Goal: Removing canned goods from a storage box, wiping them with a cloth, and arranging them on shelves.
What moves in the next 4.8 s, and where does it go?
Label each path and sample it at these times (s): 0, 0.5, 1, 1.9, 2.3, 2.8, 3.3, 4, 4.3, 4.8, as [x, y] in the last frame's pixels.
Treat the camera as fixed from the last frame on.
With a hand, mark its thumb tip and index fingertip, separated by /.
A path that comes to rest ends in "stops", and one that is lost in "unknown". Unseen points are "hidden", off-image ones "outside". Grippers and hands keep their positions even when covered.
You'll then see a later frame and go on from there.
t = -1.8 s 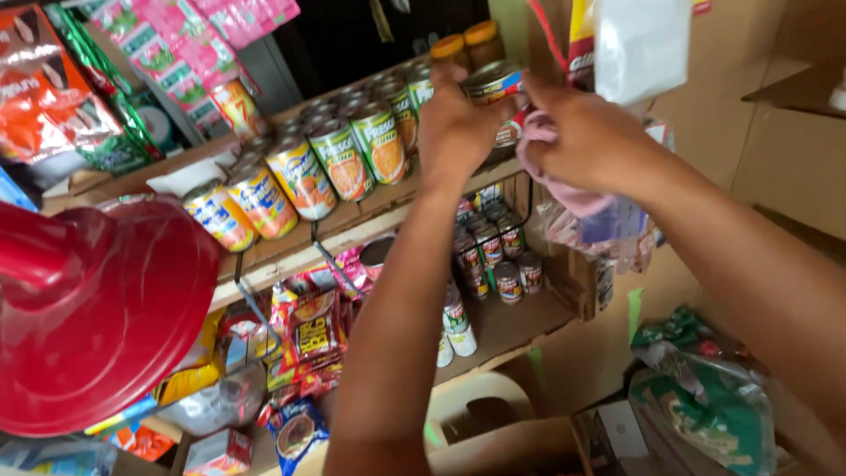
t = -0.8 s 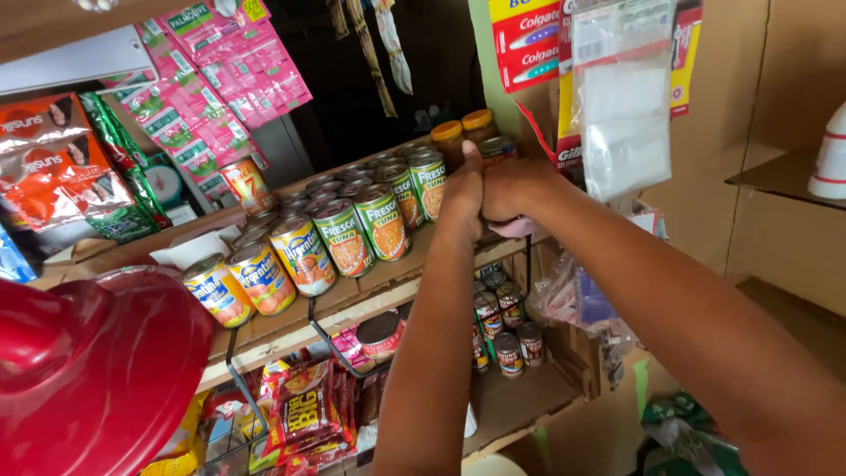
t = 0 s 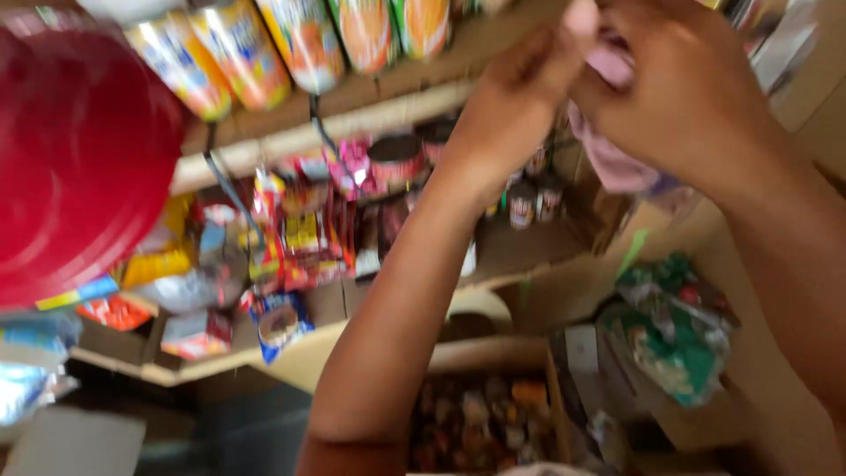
pink cloth: [615, 152] [491, 339] [374, 301] [356, 267] [311, 266] [292, 296] [317, 354] [345, 253] [355, 241] [364, 249]
dark brown packet: [383, 231] [383, 231] [383, 231] [365, 219] [309, 207] [272, 264] [253, 331] [275, 337] [265, 340] [212, 359]
red Extra Big noodle packets: [307, 231] [307, 231] [307, 231] [292, 231] [252, 254] [258, 235] [258, 235] [259, 245] [274, 241] [286, 229]
left hand: [578, 35]/[589, 36] [455, 311]/[459, 303] [364, 279]/[362, 282] [333, 249]/[302, 233] [292, 252]/[282, 240] [249, 275]/[245, 268] [237, 334]/[230, 318] [249, 336]/[243, 328] [233, 340]/[238, 331] [189, 359]/[203, 331]
right hand: [585, 87]/[608, 42] [481, 321]/[464, 318] [375, 273]/[377, 281] [371, 237]/[385, 231] [322, 223]/[339, 216] [287, 265]/[284, 273] [283, 334]/[285, 320] [302, 255]/[274, 240] [320, 250]/[290, 241] [327, 244]/[289, 233]

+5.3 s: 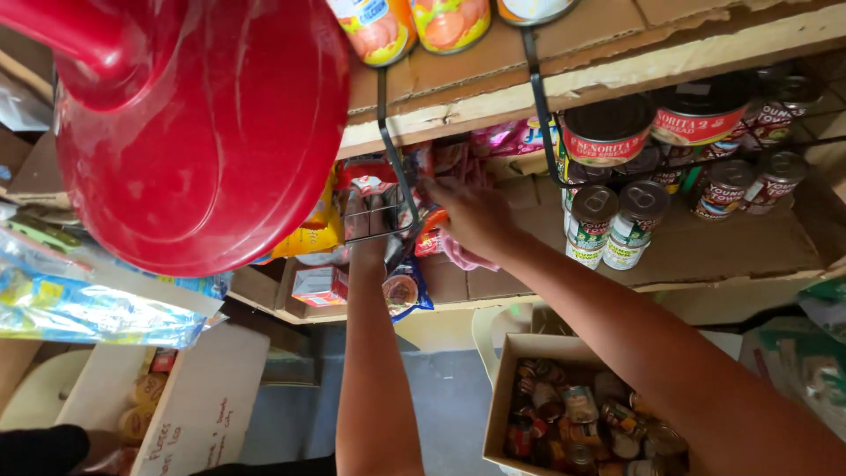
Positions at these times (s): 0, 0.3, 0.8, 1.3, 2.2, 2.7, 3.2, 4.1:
pink cloth: [465, 251] [450, 247] [473, 252] [476, 261] [598, 361] [638, 399] [648, 394] [648, 394]
dark brown packet: [394, 218] [394, 210] hidden hidden hidden [401, 202] stops
red Extra Big noodle packets: [452, 165] [444, 162] [424, 180] [424, 192] [444, 199] stops
orange snack packet: [428, 227] [414, 225] [381, 203] [385, 198] [401, 210] stops
left hand: [377, 195]/[369, 182] [385, 189]/[366, 190] [400, 231]/[363, 191] [400, 238]/[355, 201] [511, 307]/[466, 275] [636, 367]/[630, 340] [524, 275]/[530, 276] [541, 191]/[568, 192]
right hand: [446, 217]/[421, 176] [428, 214]/[410, 181] [449, 218]/[422, 162] [446, 233]/[426, 170] [583, 307]/[585, 299] [635, 328]/[631, 323] [665, 280]/[652, 262] [621, 199]/[606, 202]

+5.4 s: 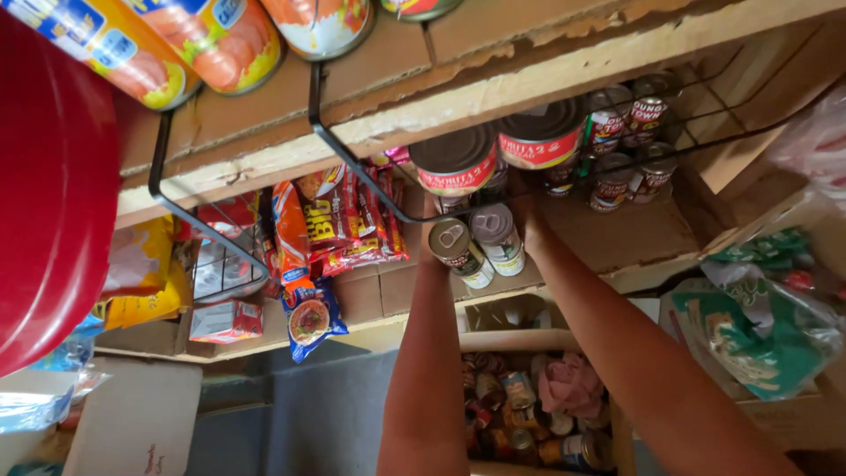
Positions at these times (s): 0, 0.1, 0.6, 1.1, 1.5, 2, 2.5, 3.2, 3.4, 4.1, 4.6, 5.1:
stacked green sardine cans, gold lid: [460, 251] [465, 251] [466, 267] [458, 268] [451, 265] [451, 268] [437, 288] [389, 278] [368, 292] [362, 297] [362, 294] [354, 291]
stacked green sardine cans, silver lid: [498, 238] [503, 237] [497, 243] [495, 246] [492, 247] [492, 253] [484, 267] [437, 278] [414, 278] [406, 267] [384, 224] [388, 172]
green sardine can: hidden hidden [453, 207] [449, 217] [439, 213] [440, 221] stops
green sardine can: hidden hidden [486, 187] [480, 193] [475, 191] [482, 209] stops
left hand: [436, 202]/[441, 175] [429, 188]/[455, 167] [423, 186]/[446, 168] [409, 191]/[426, 173] [392, 192]/[422, 172] [410, 226]/[426, 231] [482, 293]/[440, 268] [435, 286]/[402, 262] [414, 294]/[383, 275] [408, 300]/[378, 288] [408, 300]/[371, 280] [402, 300]/[368, 278]
right hand: [522, 190]/[497, 196] [523, 192]/[496, 198] [608, 259]/[574, 259] [513, 171]/[488, 174] [509, 172]/[489, 171] [495, 287]/[517, 228] [487, 285]/[498, 246] [450, 294]/[454, 257] [425, 295]/[432, 257] [420, 295]/[441, 274] [403, 249]/[413, 224] [411, 209]/[417, 204]

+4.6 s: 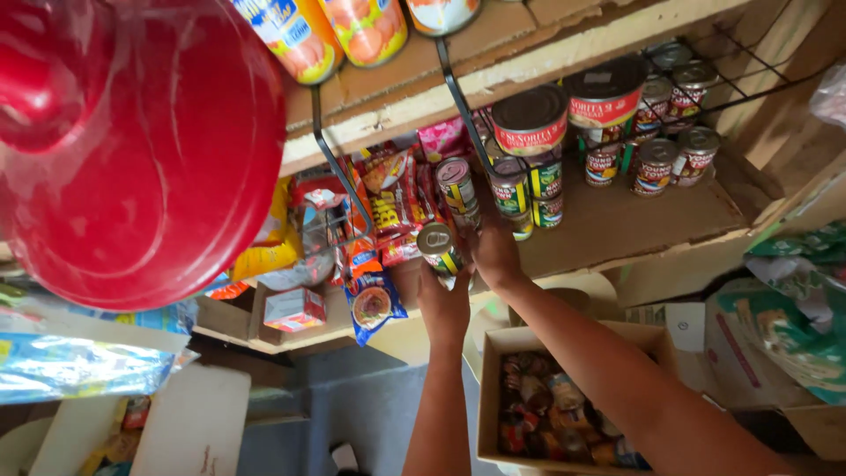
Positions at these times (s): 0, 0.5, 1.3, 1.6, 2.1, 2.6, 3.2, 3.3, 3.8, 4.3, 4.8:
stacked green sardine cans, gold lid: [440, 251] [435, 248] [482, 196] [475, 182] [482, 163] [489, 167] stops
stacked green sardine cans, silver lid: [457, 192] [449, 159] [460, 146] stops
green sardine can: [509, 188] [509, 188] [509, 188] [509, 188] [509, 188] [509, 188] [524, 181] [520, 180] [475, 185] [475, 178] [469, 172]
left hand: [471, 268]/[436, 251] [466, 267]/[434, 249] [510, 216]/[481, 204] [504, 202]/[473, 199] [502, 191]/[472, 188] [520, 232]/[487, 199] [541, 204]/[516, 200] [537, 207]/[515, 203] [495, 205]/[466, 202] [492, 201]/[454, 215] [487, 201]/[455, 211]
right hand: [464, 224]/[472, 203] [462, 197]/[467, 194] [561, 232]/[566, 212] [572, 227]/[594, 188] [573, 227]/[594, 186] [557, 214]/[575, 173] [549, 204]/[555, 178] [547, 206]/[557, 178] [544, 214]/[560, 179] [537, 204]/[555, 183] [546, 196]/[562, 179]

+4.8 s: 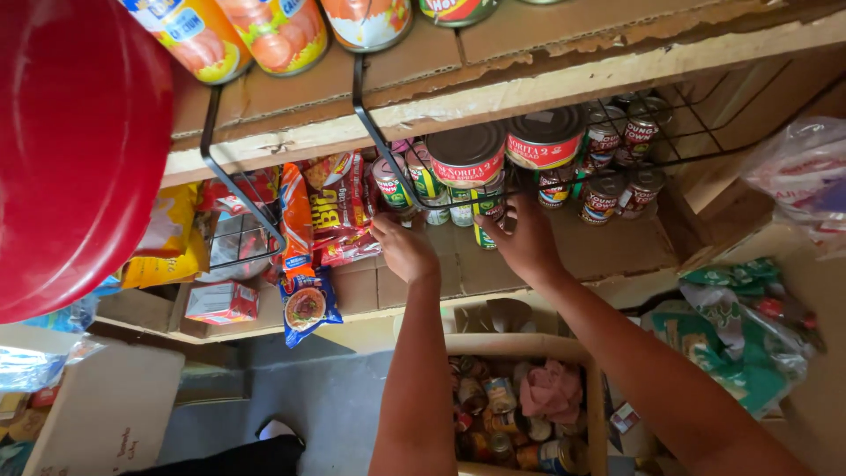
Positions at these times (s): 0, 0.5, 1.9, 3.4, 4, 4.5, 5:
pink cloth: [550, 391] [550, 391] [550, 391] [550, 391] [550, 391] [550, 391] [522, 340]
green sardine can: [489, 205] [489, 196] [484, 195] [487, 177] hidden hidden hidden
left hand: [424, 212]/[389, 219] [479, 239]/[455, 217] [413, 240]/[383, 231] [453, 190]/[442, 165] [500, 327]/[509, 306] [477, 428]/[472, 407] [510, 409]/[504, 402]
right hand: [478, 218]/[496, 202] [481, 216]/[496, 195] [480, 219]/[495, 207] [477, 192]/[496, 162] [527, 311]/[527, 301] [544, 389]/[548, 373] [522, 362]/[508, 365]

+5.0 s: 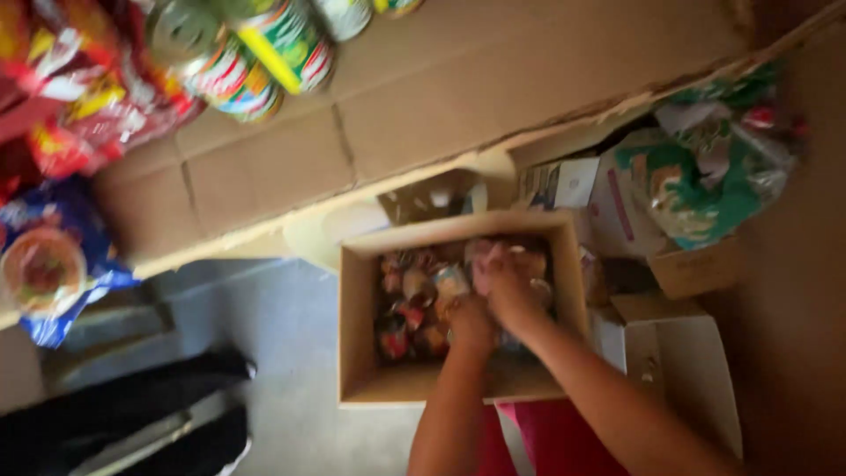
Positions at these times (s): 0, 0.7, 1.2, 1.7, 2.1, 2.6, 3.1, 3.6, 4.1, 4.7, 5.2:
pink cloth: [497, 264] outside hidden hidden hidden hidden hidden hidden hidden hidden hidden
yellow Argentina can: hidden [478, 261] outside hidden hidden hidden hidden hidden hidden hidden hidden
left hand: [488, 308]/[480, 298] [455, 262]/[486, 281] outside unknown
right hand: [499, 267]/[481, 276] [569, 315]/[568, 270] outside unknown

